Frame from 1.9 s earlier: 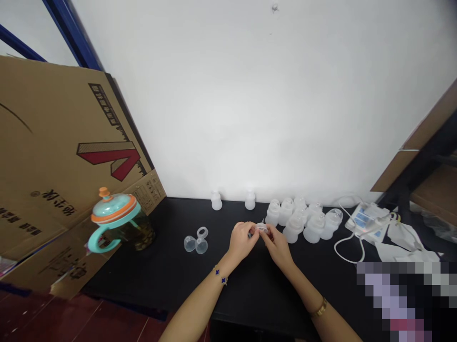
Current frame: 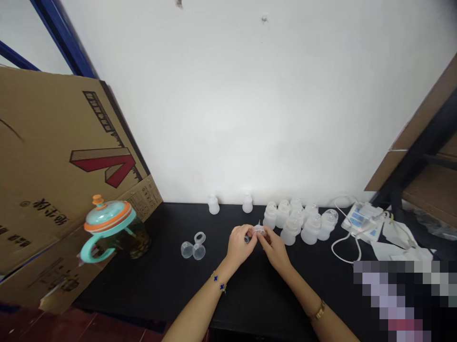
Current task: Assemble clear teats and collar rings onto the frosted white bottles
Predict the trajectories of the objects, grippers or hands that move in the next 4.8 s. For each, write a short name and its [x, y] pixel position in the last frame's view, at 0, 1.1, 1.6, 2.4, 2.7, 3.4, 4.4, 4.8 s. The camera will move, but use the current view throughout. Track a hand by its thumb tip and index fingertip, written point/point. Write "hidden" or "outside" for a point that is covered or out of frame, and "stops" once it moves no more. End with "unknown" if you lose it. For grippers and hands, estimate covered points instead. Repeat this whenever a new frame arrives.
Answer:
right hand: [259, 232]/[256, 232] [259, 232]/[256, 234] [259, 232]/[259, 239] [259, 233]/[260, 240] stops

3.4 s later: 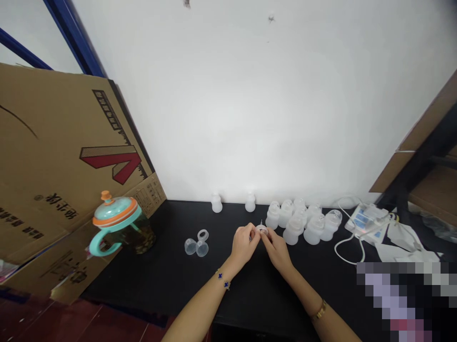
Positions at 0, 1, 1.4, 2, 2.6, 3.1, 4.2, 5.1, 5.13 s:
left hand: [258, 230]/[256, 238] [258, 230]/[256, 234] [257, 230]/[256, 230] [259, 231]/[257, 230] [258, 231]/[258, 230] [257, 232]/[258, 229] [257, 233]/[256, 231] stops

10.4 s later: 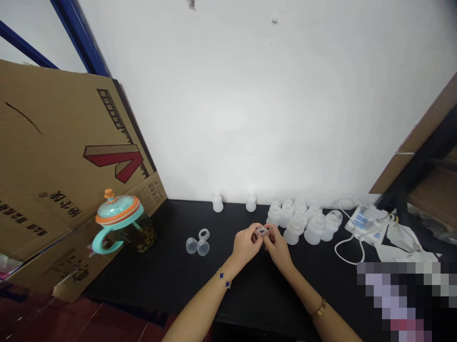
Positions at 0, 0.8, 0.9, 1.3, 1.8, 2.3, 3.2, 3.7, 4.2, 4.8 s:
left hand: [259, 234]/[263, 228] [259, 233]/[262, 231] [259, 233]/[262, 231] [261, 232]/[261, 233] [259, 227]/[263, 223] [262, 232]/[257, 217] [263, 235]/[262, 222] [263, 235]/[263, 223] [252, 220]/[250, 206] [254, 204]/[246, 201]

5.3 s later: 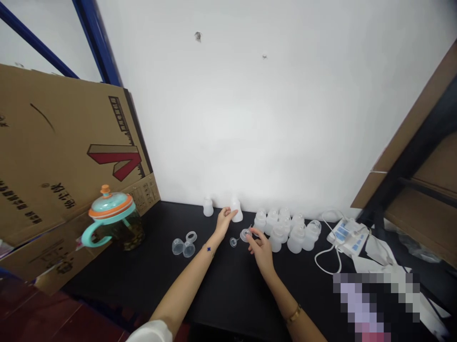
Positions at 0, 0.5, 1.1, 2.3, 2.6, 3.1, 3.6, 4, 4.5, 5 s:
clear collar ring with teat: [246, 235] [248, 235] [255, 236] [256, 236] [255, 235] [254, 235] [256, 231] [259, 229] [257, 228] [255, 230]
frosted white bottle: [236, 210] [231, 224] [238, 232] [243, 237] [243, 237] [241, 235] [243, 236] [244, 237] [249, 241] [249, 241]
left hand: [237, 210]/[234, 211] [234, 223]/[234, 220] [241, 227]/[241, 225] [252, 240]/[245, 229] [251, 238]/[244, 228] [248, 235]/[243, 228] [250, 237]/[244, 228] [252, 241]/[246, 229] [257, 250]/[253, 234] [258, 250]/[254, 234]
right hand: [247, 234]/[248, 230] [252, 231]/[250, 231] [259, 232]/[253, 231] [259, 231]/[253, 229] [258, 231]/[253, 229] [255, 232]/[254, 228] [257, 231]/[256, 226] [262, 230]/[263, 223] [260, 229]/[260, 223] [259, 229]/[258, 224]

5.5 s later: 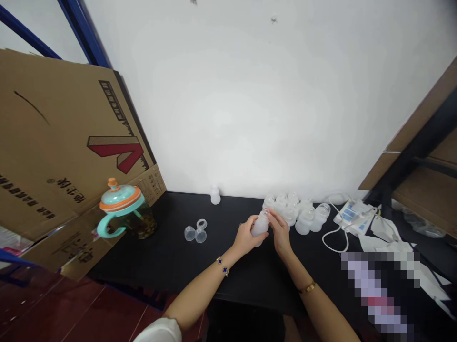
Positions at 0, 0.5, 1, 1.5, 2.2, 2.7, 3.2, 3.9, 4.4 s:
left hand: [268, 234]/[262, 219] [267, 234]/[261, 218] [265, 233]/[260, 217] [264, 228]/[257, 215] stops
right hand: [268, 214]/[267, 209] [268, 214]/[266, 209] [266, 215]/[265, 212] [264, 216]/[262, 209] [258, 220]/[261, 214] [259, 219]/[258, 212] stops

